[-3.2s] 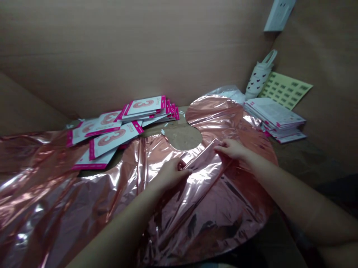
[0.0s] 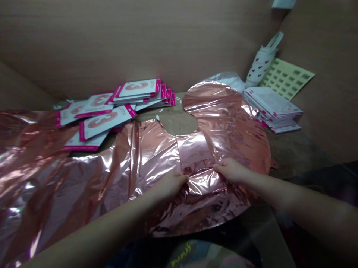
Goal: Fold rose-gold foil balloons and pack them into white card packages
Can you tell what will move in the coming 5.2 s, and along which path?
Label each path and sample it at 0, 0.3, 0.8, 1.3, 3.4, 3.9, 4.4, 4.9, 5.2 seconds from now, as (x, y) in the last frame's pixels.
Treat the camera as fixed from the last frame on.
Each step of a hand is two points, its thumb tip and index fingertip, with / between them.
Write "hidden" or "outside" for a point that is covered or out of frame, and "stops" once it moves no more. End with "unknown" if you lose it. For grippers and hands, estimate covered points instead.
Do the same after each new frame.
folded rose-gold foil balloon: (199, 165) (202, 176) (202, 189) (192, 171) hidden (225, 132) (232, 146) (239, 149) (236, 146)
white card package with pink trim: (273, 101) (273, 101) (273, 101) (273, 101) (241, 133) (214, 172) (194, 181) (189, 183) (190, 182)
left hand: (190, 177)/(190, 188) (184, 205)/(194, 197) (189, 211)/(206, 195) unknown
right hand: (213, 167)/(218, 176) (219, 176)/(224, 184) (234, 202)/(215, 182) (200, 155)/(202, 164) (235, 148)/(233, 147) (228, 136)/(222, 130) (234, 147)/(234, 143) (238, 151)/(240, 147) (237, 149)/(238, 145)

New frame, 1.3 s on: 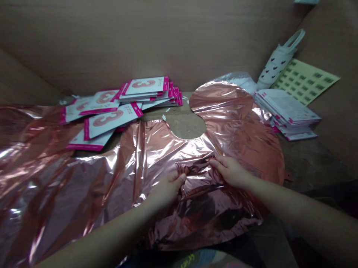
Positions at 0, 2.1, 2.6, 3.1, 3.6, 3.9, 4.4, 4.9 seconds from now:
folded rose-gold foil balloon: (200, 177) hidden (239, 138) (244, 152) (252, 157) (249, 153) (247, 157) (245, 156)
white card package with pink trim: (288, 106) (255, 139) (228, 182) (203, 189) (197, 191) (199, 190) stops
right hand: (209, 161)/(211, 169) (248, 155)/(245, 154) (243, 142)/(235, 135) (247, 154)/(246, 149) (252, 159)/(252, 154) (250, 156)/(250, 151) (250, 159)/(250, 155) (248, 159)/(248, 155)

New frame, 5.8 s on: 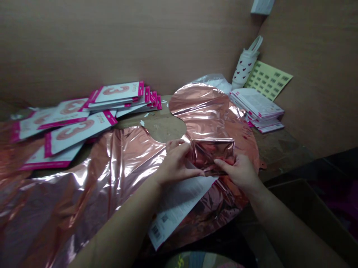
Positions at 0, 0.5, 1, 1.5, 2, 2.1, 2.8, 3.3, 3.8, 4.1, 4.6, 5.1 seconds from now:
folded rose-gold foil balloon: (213, 156) (213, 157) (202, 153) (184, 134) (182, 177) (181, 179) (181, 170) hidden hidden hidden hidden hidden
white card package with pink trim: (178, 199) (177, 203) (174, 196) (188, 184) (186, 228) (186, 229) (188, 211) (196, 219) (195, 220) (196, 220) (194, 215) (198, 224)
left hand: (206, 177)/(191, 161) (206, 176)/(192, 160) (188, 153)/(178, 147) (175, 144)/(177, 153) (177, 209)/(179, 186) (178, 210)/(180, 187) (175, 189)/(176, 173) (184, 195)/(182, 182) (185, 193)/(188, 184) (187, 191)/(191, 185) (189, 187)/(192, 180) (197, 195)/(202, 194)
right hand: (216, 160)/(215, 155) (222, 164)/(214, 155) (192, 137)/(191, 148) (158, 125)/(175, 127) (173, 179)/(171, 174) (174, 183)/(170, 182) (195, 176)/(185, 174) (190, 175)/(186, 178) (190, 178)/(189, 181) (196, 178)/(195, 182) (198, 177)/(194, 180) (202, 185)/(201, 190)

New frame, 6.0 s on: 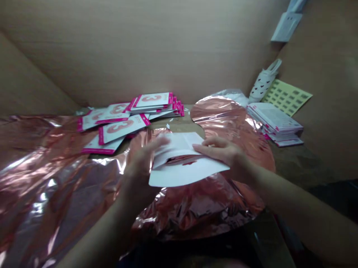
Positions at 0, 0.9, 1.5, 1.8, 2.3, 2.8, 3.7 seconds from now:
white card package with pink trim: (185, 155) (181, 172) (185, 174) (188, 174) (187, 174) (187, 175) (179, 174)
right hand: (205, 163)/(195, 149) (204, 190)/(207, 193) (203, 192)/(212, 197) (207, 191)/(218, 196) (209, 213)/(196, 201) (213, 211)/(199, 200) (191, 198)/(187, 198)

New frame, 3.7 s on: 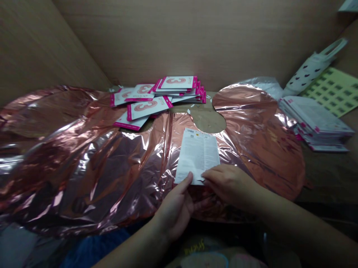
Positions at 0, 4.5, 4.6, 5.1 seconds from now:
white card package with pink trim: (198, 157) (166, 80) stops
rose-gold number foil balloon: (164, 162) (201, 151) (200, 150) (204, 160)
left hand: (194, 173)/(201, 171) (201, 157)/(197, 137) (199, 158)/(196, 138) (219, 174)/(221, 144)

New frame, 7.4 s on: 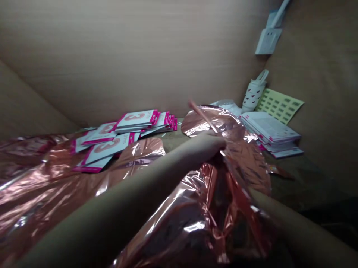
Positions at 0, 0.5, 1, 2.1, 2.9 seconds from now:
left hand: (227, 146)/(230, 145) (223, 147)/(226, 142) (215, 167)/(211, 153) (225, 187)/(218, 161) (238, 139)/(236, 144)

